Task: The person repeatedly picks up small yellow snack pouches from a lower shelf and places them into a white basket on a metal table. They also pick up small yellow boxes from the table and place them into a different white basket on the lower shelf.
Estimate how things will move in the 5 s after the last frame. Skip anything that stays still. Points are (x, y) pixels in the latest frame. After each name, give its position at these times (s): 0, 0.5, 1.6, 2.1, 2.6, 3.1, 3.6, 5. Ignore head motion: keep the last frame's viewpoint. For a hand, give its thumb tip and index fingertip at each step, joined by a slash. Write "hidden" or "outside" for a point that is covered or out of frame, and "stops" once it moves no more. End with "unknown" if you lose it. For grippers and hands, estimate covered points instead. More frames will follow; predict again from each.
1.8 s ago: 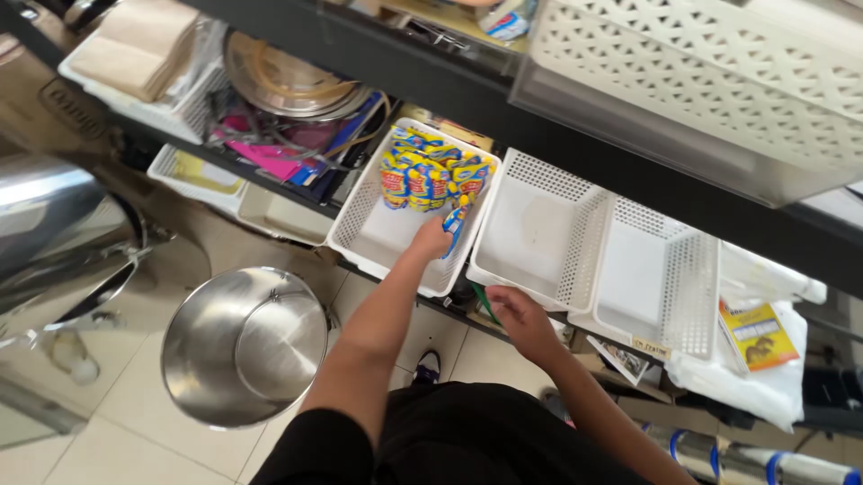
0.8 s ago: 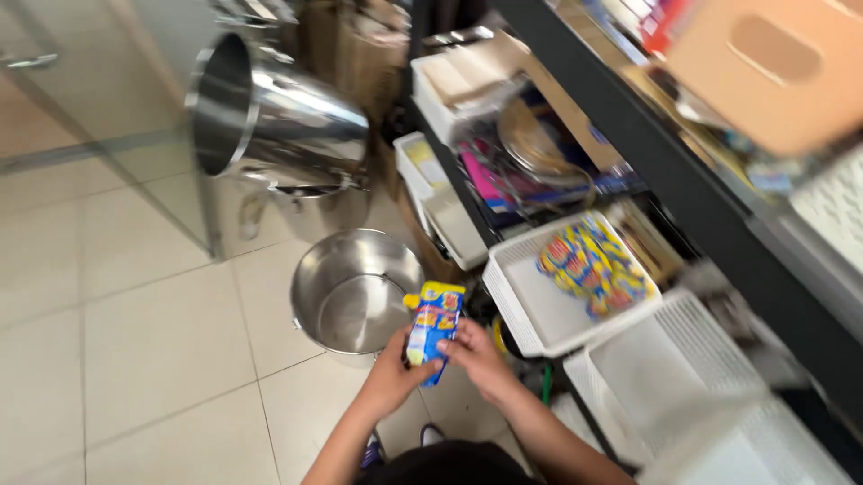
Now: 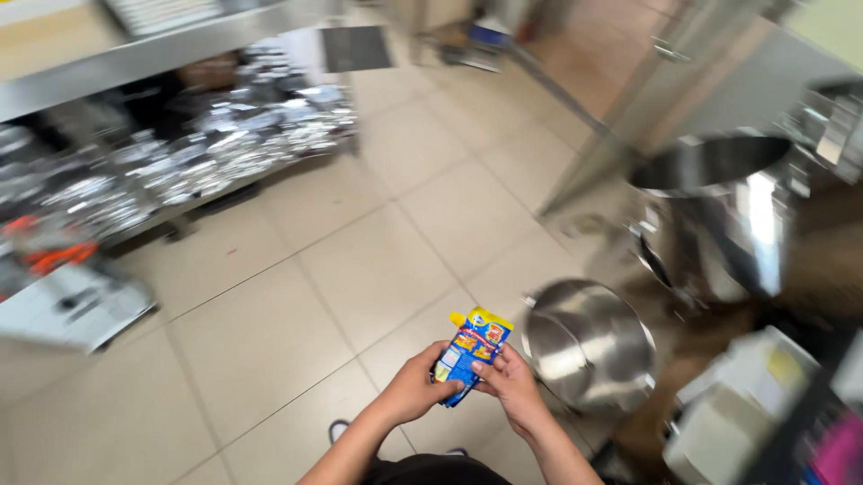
blue and yellow cheese pouch: (471, 354) (300, 330) (202, 158) (159, 95) (128, 25) outside outside outside
left hand: (460, 386)/(458, 347) (301, 361)/(292, 331) (208, 171)/(204, 167) (163, 110)/(166, 108) (129, 39)/(131, 38) outside outside outside
right hand: (476, 363)/(477, 343) (309, 330)/(310, 313) (209, 151)/(203, 151) (171, 92)/(170, 87) (144, 36)/(152, 17) outside outside (165, 28)/(172, 22)

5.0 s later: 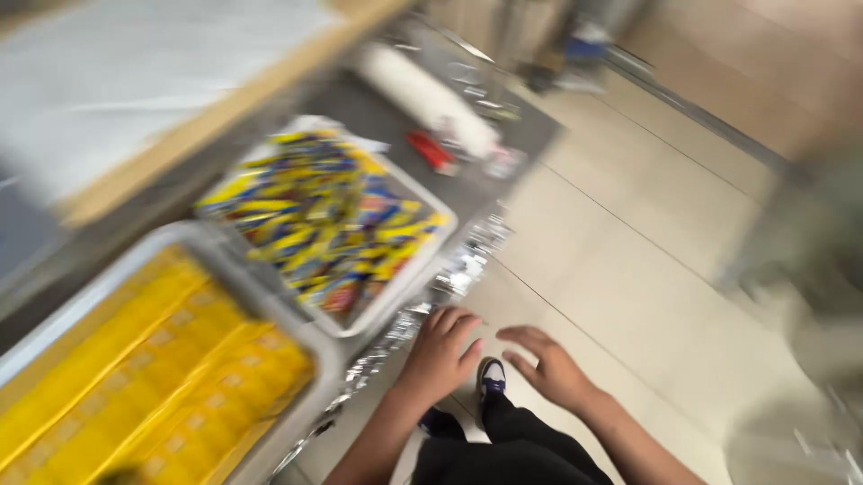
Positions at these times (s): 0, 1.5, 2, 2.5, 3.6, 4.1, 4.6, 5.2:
left hand: (480, 346)/(478, 320) outside outside outside outside outside outside outside
right hand: (511, 358)/(505, 336) outside outside outside outside outside outside outside

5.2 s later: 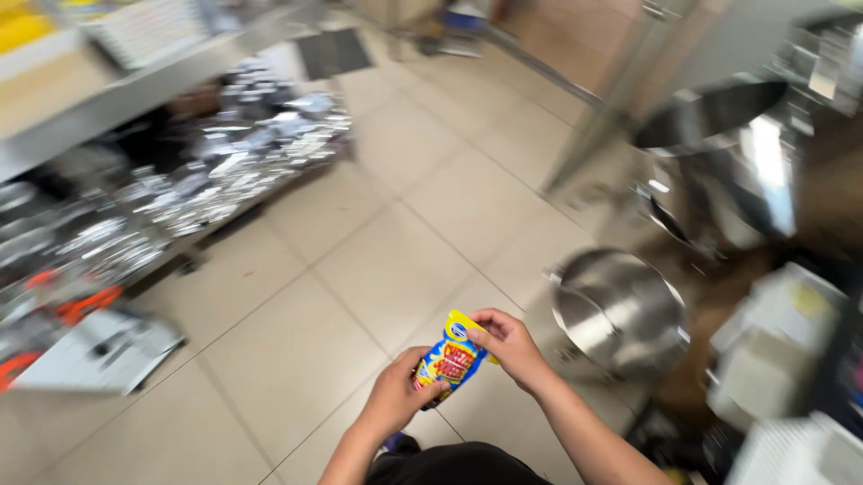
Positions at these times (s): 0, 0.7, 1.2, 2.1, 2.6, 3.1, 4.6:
blue and yellow cheese pouch: (452, 360) (254, 309) (199, 220) (97, 122) (43, 39) outside outside
left hand: (447, 385)/(436, 353) (262, 332)/(250, 316) (213, 240)/(204, 234) (107, 145)/(114, 144) (63, 71)/(56, 64) (3, 1)/outside (157, 127)/(175, 125)
right hand: (472, 332)/(470, 324) (268, 297)/(265, 290) (213, 206)/(208, 203) (130, 136)/(132, 126) (79, 57)/(79, 39) outside (217, 164)/(228, 151)

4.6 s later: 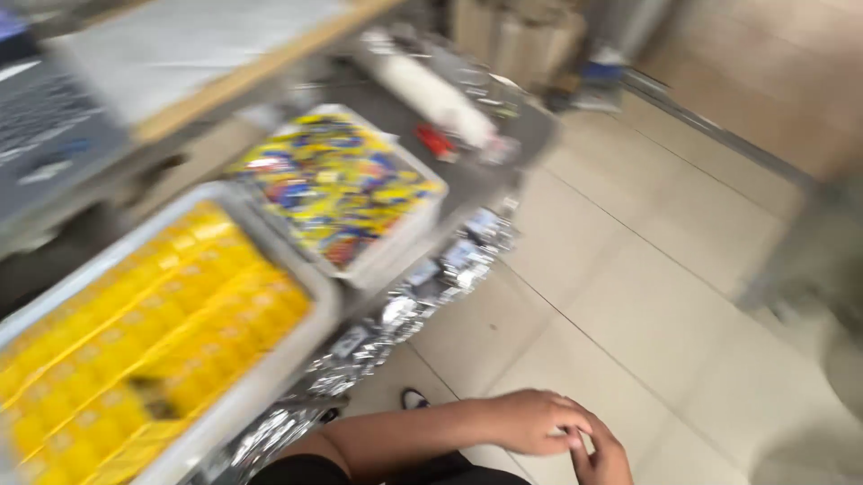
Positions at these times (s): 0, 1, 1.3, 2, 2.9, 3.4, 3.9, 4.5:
left hand: (572, 445)/(586, 433) outside outside outside outside outside outside outside
right hand: (569, 429)/(572, 403) outside outside outside outside outside outside outside

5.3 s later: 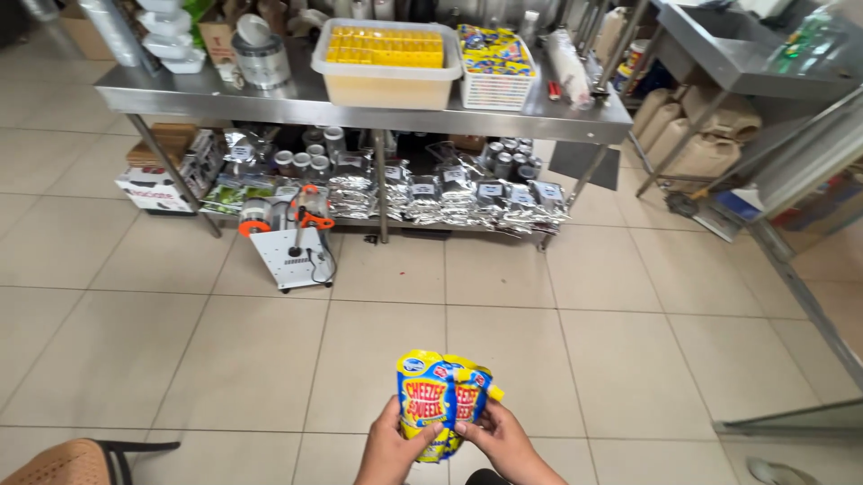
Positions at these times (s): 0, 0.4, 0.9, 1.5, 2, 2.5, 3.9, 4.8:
twin pack of cheese pouches: (442, 403) (437, 360) (438, 267) (428, 207) (447, 170) (472, 101) (483, 15) hidden
left hand: (439, 425)/(425, 402) (437, 366)/(424, 346) (438, 269)/(428, 261) (415, 213)/(416, 201) (429, 175)/(437, 170) (457, 108)/(453, 99) (491, 28)/(488, 18) (503, 226)/(513, 236)
right hand: (459, 426)/(458, 403) (457, 376)/(457, 357) (455, 283)/(453, 271) (442, 215)/(446, 204) (458, 172)/(466, 165) (486, 104)/(494, 95) (502, 30)/(510, 20) (493, 240)/(513, 250)

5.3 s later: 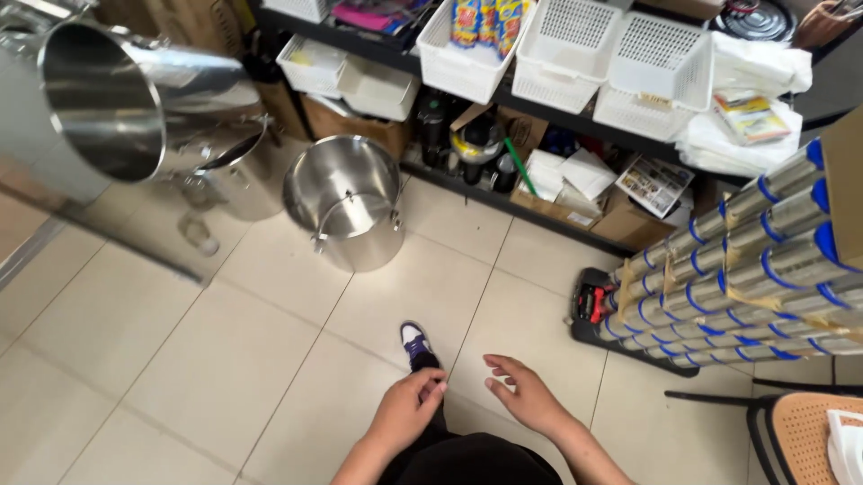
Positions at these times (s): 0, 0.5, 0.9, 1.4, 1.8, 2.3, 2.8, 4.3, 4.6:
blue cheese pouch with yellow cap: (465, 22) (465, 22) (465, 22) (465, 22) (465, 22) (465, 22) (469, 77) (435, 167) (432, 239)
white perforated plastic basket: (475, 43) (475, 43) (475, 43) (503, 55) (493, 77) (487, 90) stops
left hand: (443, 388)/(444, 377) (446, 233)/(447, 229) (463, 141)/(462, 132) (478, 86)/(483, 65) (469, 93)/(473, 82) (490, 72)/(487, 57) (466, 75)/(461, 63) (425, 178)/(420, 178) (450, 250)/(434, 257)
right hand: (489, 382)/(486, 358) (474, 241)/(472, 223) (497, 164)/(500, 149) (510, 96)/(514, 72) (508, 97)/(505, 92) (527, 35)/(526, 8) (471, 118)/(476, 113) (447, 188)/(426, 192) (442, 246)/(424, 256)

